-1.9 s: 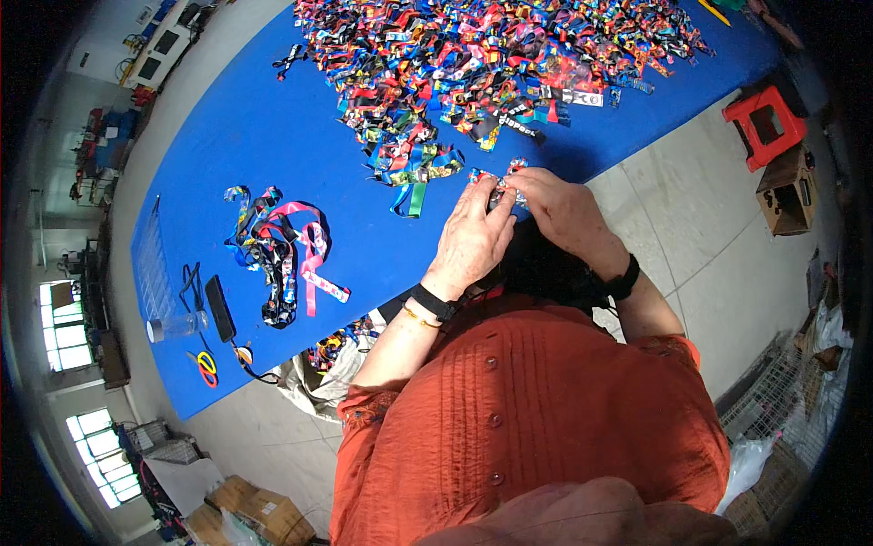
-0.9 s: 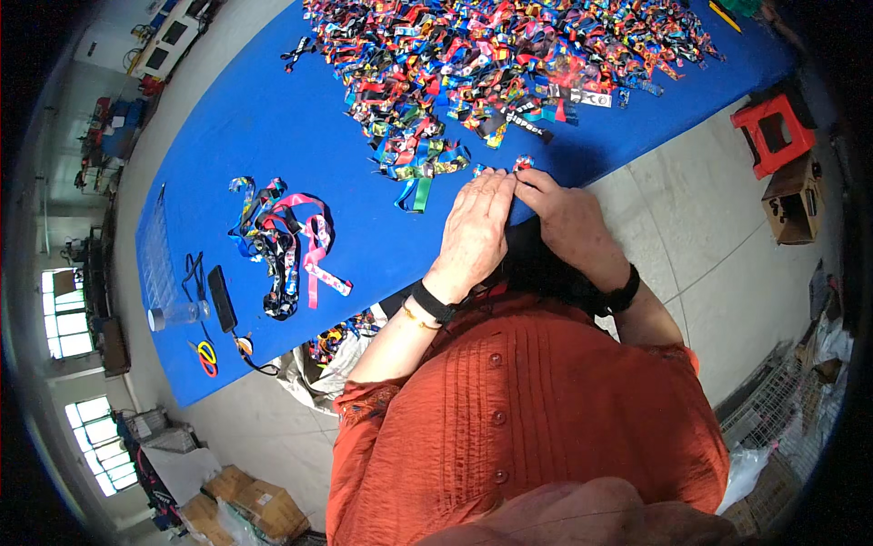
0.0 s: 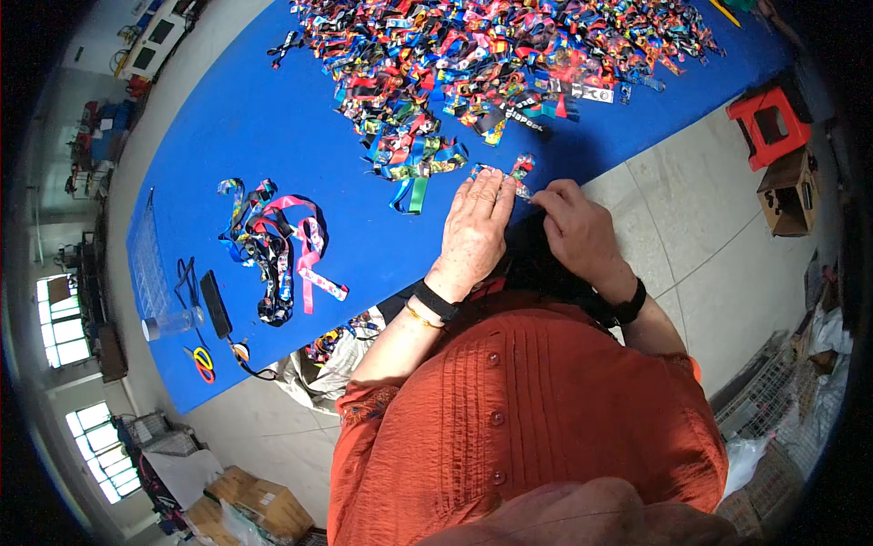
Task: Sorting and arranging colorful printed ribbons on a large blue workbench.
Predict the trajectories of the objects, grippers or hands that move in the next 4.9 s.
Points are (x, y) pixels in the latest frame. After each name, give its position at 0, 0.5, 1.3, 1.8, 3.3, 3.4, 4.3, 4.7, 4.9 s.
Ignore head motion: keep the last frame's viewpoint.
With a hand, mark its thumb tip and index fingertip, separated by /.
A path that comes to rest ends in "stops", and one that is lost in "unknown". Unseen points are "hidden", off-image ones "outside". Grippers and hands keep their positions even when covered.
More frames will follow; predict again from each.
left hand: (490, 222)/(511, 180) (494, 215)/(512, 181) (495, 215)/(512, 183) (496, 215)/(512, 184) (496, 216)/(512, 189) (496, 216)/(512, 189) (494, 216)/(513, 184) (493, 219)/(506, 182) (471, 204)/(468, 172)
right hand: (548, 214)/(540, 198) (555, 224)/(541, 205) (528, 188)/(522, 165) (525, 193)/(522, 165) (529, 201)/(516, 179) (529, 202)/(516, 179) (540, 193)/(528, 168) (535, 164)/(538, 144) (528, 165)/(535, 156)

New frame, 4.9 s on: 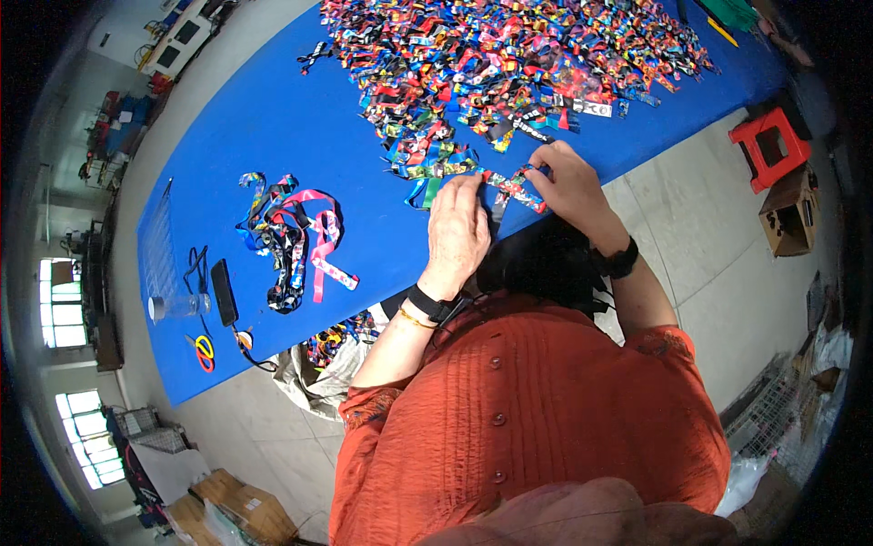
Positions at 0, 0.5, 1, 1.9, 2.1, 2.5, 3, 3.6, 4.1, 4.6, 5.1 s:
multicolored folded ribbon: (509, 188) (491, 189) (337, 138) (298, 63) (305, 58) (316, 54) (316, 55) stops
left hand: (479, 205)/(477, 174) (499, 201)/(491, 181) (339, 136)/(340, 131) (303, 68)/(289, 71) (307, 60)/(288, 65) (320, 61)/(299, 62) (320, 62)/(299, 65) (308, 64)/(296, 67) (306, 67)/(301, 70) (226, 117)/(222, 119) (343, 265)/(309, 244)
right hand: (532, 172)/(539, 163) (519, 173)/(527, 166) (555, 155)/(558, 146) (567, 174)/(565, 167) (569, 178)/(567, 170) (571, 182)/(570, 173) (573, 178)/(569, 169) (576, 176)/(571, 168) (576, 177)/(571, 169) (565, 161)/(563, 155) (569, 149)/(566, 143)

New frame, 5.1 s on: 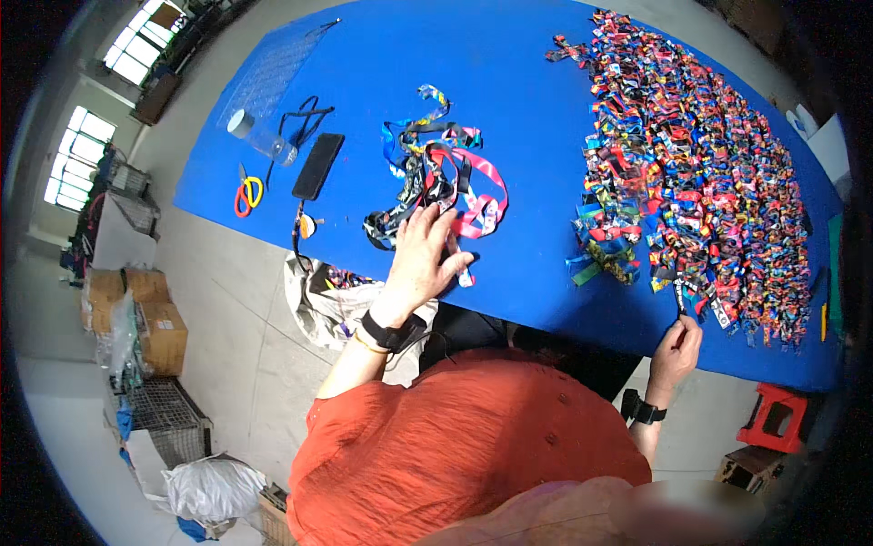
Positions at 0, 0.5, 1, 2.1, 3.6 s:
pink and white printed ribbon: (484, 198) (480, 182) (492, 198) (484, 288) (495, 266)
dark patterned ribbon: (434, 150) (434, 150) (434, 150) (434, 150) (474, 199)
left hand: (465, 253)/(452, 209) (462, 216)/(454, 193) (522, 266)/(528, 259) (459, 273)/(455, 268) (467, 218)/(471, 203)
right hand: (682, 323)/(684, 317) (683, 321)/(685, 317) (679, 321)/(680, 316) (541, 335)/(540, 332) (560, 332)/(559, 331)

